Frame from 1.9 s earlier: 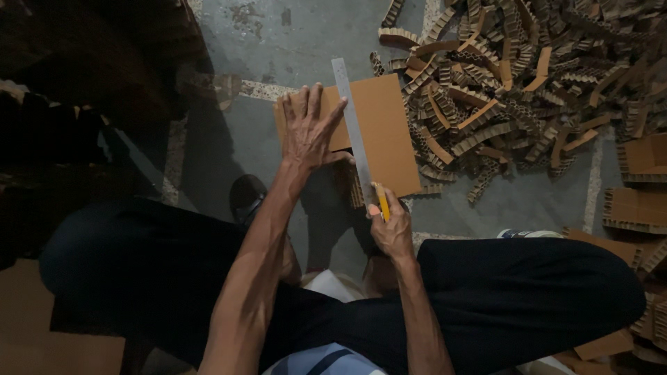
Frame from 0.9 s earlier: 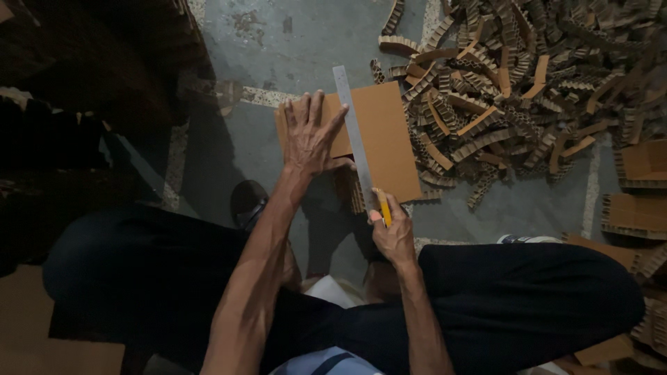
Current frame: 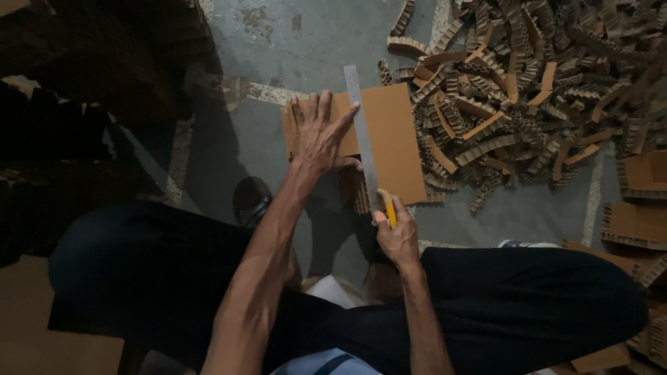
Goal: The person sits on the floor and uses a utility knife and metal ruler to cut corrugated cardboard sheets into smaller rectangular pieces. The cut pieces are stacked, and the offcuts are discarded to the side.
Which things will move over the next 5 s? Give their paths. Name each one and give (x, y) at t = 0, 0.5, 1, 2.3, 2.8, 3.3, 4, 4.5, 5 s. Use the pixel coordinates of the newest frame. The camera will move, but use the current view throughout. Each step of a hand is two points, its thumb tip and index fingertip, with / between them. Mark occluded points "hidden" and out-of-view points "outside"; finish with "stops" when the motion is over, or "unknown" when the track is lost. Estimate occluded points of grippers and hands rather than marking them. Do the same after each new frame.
yellow utility knife: (391, 213) (390, 214) (390, 213) (373, 210) (372, 210) (373, 210) (404, 198) (366, 117) (364, 111)
left hand: (360, 176)/(356, 105) (358, 175)/(355, 105) (359, 175)/(356, 103) (357, 174)/(354, 102) (358, 176)/(355, 101) (362, 176)/(355, 102) (356, 176)/(349, 101) (350, 166)/(347, 104) (354, 151)/(355, 113)
right hand: (382, 214)/(383, 191) (380, 214)/(381, 192) (379, 216)/(381, 192) (366, 211)/(378, 189) (364, 210)/(379, 190) (363, 208)/(378, 190) (401, 205)/(401, 197) (365, 122)/(369, 114) (359, 118)/(370, 119)

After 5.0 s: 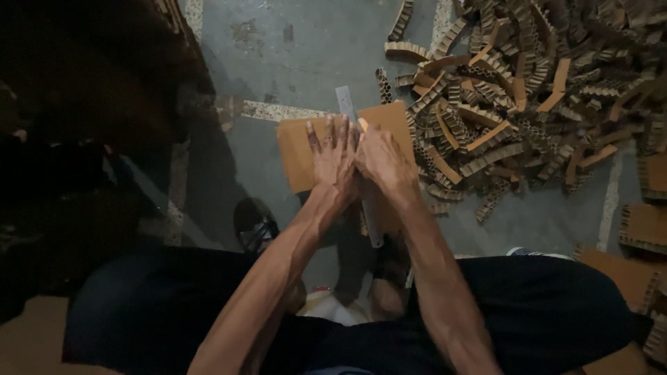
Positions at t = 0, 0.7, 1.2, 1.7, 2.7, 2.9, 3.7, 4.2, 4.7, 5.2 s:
metal ruler: (360, 170) (361, 165) (363, 164) (367, 163) (393, 163) stops
yellow utility knife: (366, 131) (396, 247) (393, 246) (410, 242) (379, 152) (375, 143) (374, 134) (396, 234) (395, 246) (393, 248)
left hand: (357, 169)/(358, 130) (358, 199)/(348, 123) (364, 198)/(353, 123) (360, 191)/(348, 115) (344, 187)/(343, 119) (342, 188)/(341, 120) (344, 188)/(342, 119) (342, 161)/(343, 115) (344, 188)/(343, 120) (342, 186)/(342, 121)
right hand: (361, 139)/(373, 138) (392, 251)/(400, 253) (378, 239)/(385, 244) (396, 234)/(395, 231) (378, 158)/(380, 149) (374, 146)/(374, 137) (372, 145)/(378, 159) (395, 240)/(402, 245) (393, 253)/(401, 255) (394, 260)/(403, 256)

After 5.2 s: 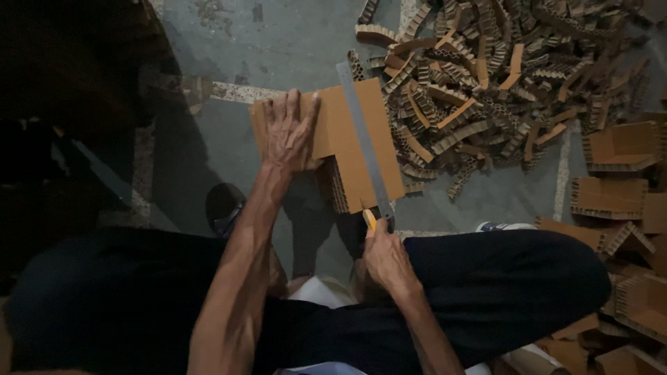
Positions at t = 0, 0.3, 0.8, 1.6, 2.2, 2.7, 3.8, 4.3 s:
metal ruler: (366, 143) (366, 143) (366, 143) (366, 143) (366, 143) (366, 143) (365, 127) (362, 125)
yellow utility knife: (371, 222) (369, 229) (357, 202) (334, 114) (336, 108) (362, 194) (381, 200) (353, 137)
L-shaped cardboard sheet: (338, 135) (338, 135) (338, 135) (338, 135) (338, 135) (338, 135) (328, 141) (327, 144)
left hand: (317, 164)/(313, 96) (319, 161)/(312, 94) (318, 160)/(304, 91) (311, 154)/(304, 88) (318, 163)/(304, 92) (319, 159)/(307, 90) (344, 206)/(282, 159) (337, 237)/(329, 162)
right hand: (372, 232)/(381, 229) (364, 230)/(370, 224) (354, 209)/(360, 211) (331, 120)/(340, 128) (335, 117)/(344, 133) (363, 199)/(369, 203) (367, 190)/(369, 193) (352, 137)/(362, 113)

